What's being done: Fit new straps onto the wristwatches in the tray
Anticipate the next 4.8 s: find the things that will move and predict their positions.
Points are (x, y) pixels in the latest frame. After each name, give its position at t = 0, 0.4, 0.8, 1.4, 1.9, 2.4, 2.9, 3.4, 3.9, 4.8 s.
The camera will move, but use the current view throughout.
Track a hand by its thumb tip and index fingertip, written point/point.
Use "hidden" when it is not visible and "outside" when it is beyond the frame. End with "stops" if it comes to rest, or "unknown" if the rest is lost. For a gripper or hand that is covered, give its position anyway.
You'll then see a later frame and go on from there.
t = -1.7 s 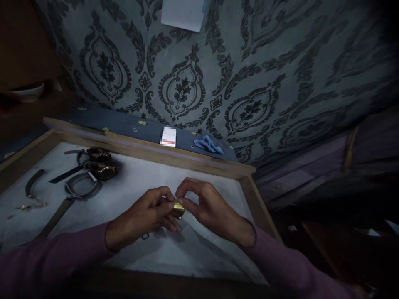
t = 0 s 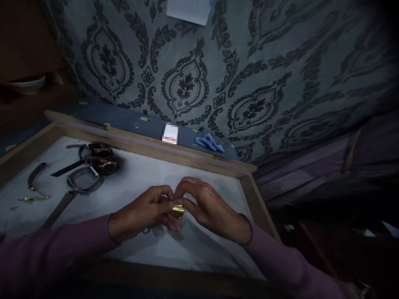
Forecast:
gold watch case: (178, 210) (178, 210) (177, 210) (177, 211) (176, 210) (175, 211) (175, 210) (172, 209) (170, 205) (178, 194)
left hand: (187, 201)/(175, 205) (188, 201)/(175, 204) (188, 203)/(175, 206) (186, 202)/(174, 205) (180, 204)/(172, 205) (183, 201)/(172, 202) (185, 202)/(173, 202) (182, 195)/(171, 198) (177, 191)/(168, 195) (173, 188)/(168, 195)
right hand: (181, 199)/(178, 204) (182, 198)/(178, 203) (183, 200)/(178, 204) (182, 200)/(178, 205) (180, 200)/(176, 204) (176, 197)/(174, 203) (175, 196)/(176, 203) (171, 194)/(172, 199) (168, 198)/(171, 193) (178, 189)/(178, 190)

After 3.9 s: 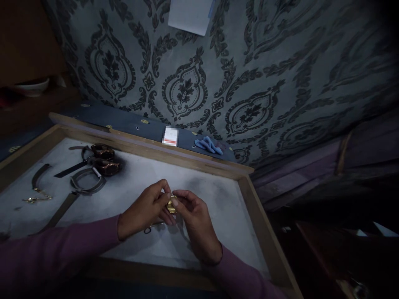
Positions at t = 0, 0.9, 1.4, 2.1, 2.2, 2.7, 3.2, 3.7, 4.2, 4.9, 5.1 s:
gold watch case: (171, 205) (180, 194) (176, 197) (178, 192) (179, 190) (182, 191) (177, 196) (177, 198) (180, 192) (177, 194) (176, 195)
right hand: (170, 198)/(173, 194) (179, 190)/(179, 190) (177, 192)/(176, 191) (180, 191)/(179, 187) (182, 189)/(179, 181) (183, 189)/(181, 181) (179, 193)/(174, 184) (176, 197)/(170, 183) (182, 190)/(179, 182) (178, 191)/(176, 186) (177, 192)/(176, 187)

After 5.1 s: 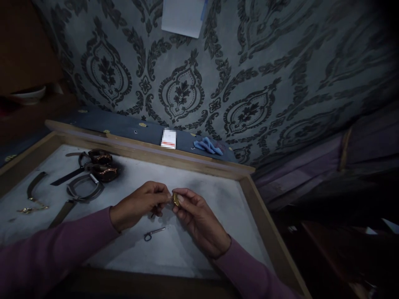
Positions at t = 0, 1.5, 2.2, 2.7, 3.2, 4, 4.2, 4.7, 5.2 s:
gold watch case: (175, 199) (174, 204) (174, 206) (175, 207) (178, 208) (177, 208) (178, 208) (179, 206) (180, 205)
left hand: (175, 197)/(168, 203) (174, 200)/(167, 206) (169, 202)/(162, 211) (175, 206)/(165, 209) (178, 205)/(167, 210) (182, 201)/(168, 206) (183, 200)/(168, 206) (181, 197)/(168, 205) (181, 195)/(168, 205)
right hand: (176, 197)/(175, 191) (172, 201)/(174, 198) (170, 204)/(172, 204) (172, 205)/(174, 204) (174, 204)/(176, 204) (174, 205)/(175, 203) (173, 206)/(174, 202) (175, 204)/(173, 203) (176, 202)/(177, 203)

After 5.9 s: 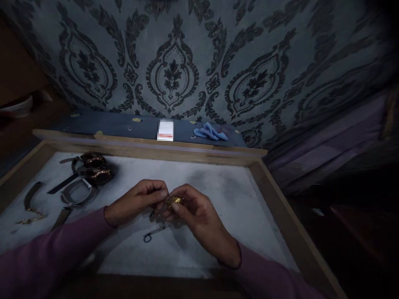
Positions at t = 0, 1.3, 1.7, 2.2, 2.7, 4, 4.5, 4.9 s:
gold watch case: (176, 202) (183, 202) (181, 202) (175, 204) (175, 200) (171, 206) (167, 206) (169, 209)
small silver metal tool: (158, 230) hidden hidden (159, 206) (160, 205) (158, 205) (155, 204) (153, 206)
left hand: (172, 191)/(162, 204) (152, 223)/(157, 230) (153, 225)/(162, 228) (160, 208)/(163, 212) (167, 206)/(166, 204) (168, 207)/(171, 208) (167, 209)/(167, 212) (166, 209)/(165, 212)
right hand: (168, 201)/(169, 201) (182, 202)/(176, 201) (178, 200)/(180, 201) (174, 204)/(175, 199) (173, 205)/(176, 198) (169, 212)/(173, 210) (171, 212)/(167, 215) (161, 218)/(165, 199)

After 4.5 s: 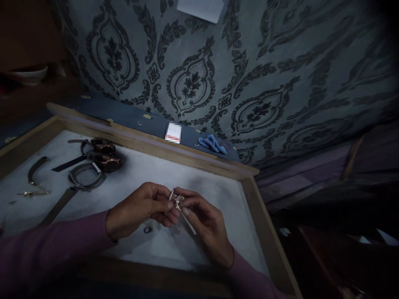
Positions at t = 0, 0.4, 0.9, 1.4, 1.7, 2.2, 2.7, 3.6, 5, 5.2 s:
gold watch case: (180, 202) (181, 205) (181, 206) (182, 205) (182, 206) (182, 207) (181, 208) (179, 207) (178, 210) (177, 211)
left hand: (183, 204)/(178, 207) (181, 204)/(177, 206) (181, 205)/(176, 209) (172, 201)/(168, 215) (172, 201)/(170, 216) (168, 202)/(168, 218) (167, 202)/(166, 217) (166, 202)/(160, 221) (164, 201)/(158, 215) (163, 202)/(158, 215)
right hand: (183, 207)/(179, 210) (174, 211)/(176, 196) (180, 205)/(175, 198) (182, 204)/(178, 201) (180, 203)/(176, 203) (180, 205)/(174, 204) (179, 205)/(174, 205) (176, 205)/(172, 206) (174, 208)/(170, 212) (174, 210)/(169, 213)

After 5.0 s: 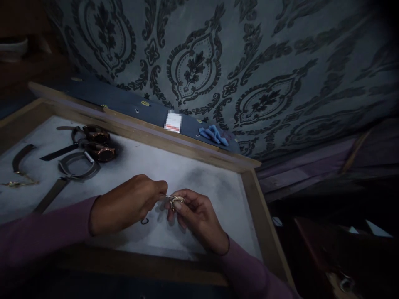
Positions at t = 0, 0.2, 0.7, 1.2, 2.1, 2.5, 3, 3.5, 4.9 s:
left hand: (162, 193)/(155, 207) (161, 194)/(155, 207) (160, 196)/(158, 207) (158, 195)/(156, 208) (158, 195)/(157, 207) (163, 191)/(158, 202) (180, 205)/(169, 209) (173, 206)/(166, 215) (178, 201)/(169, 209)
right hand: (173, 201)/(168, 204) (172, 202)/(167, 205) (174, 202)/(170, 202) (176, 204)/(171, 202) (177, 202)/(171, 197) (177, 203)/(172, 198) (171, 206)/(170, 192) (168, 210)/(165, 196) (172, 207)/(169, 193)

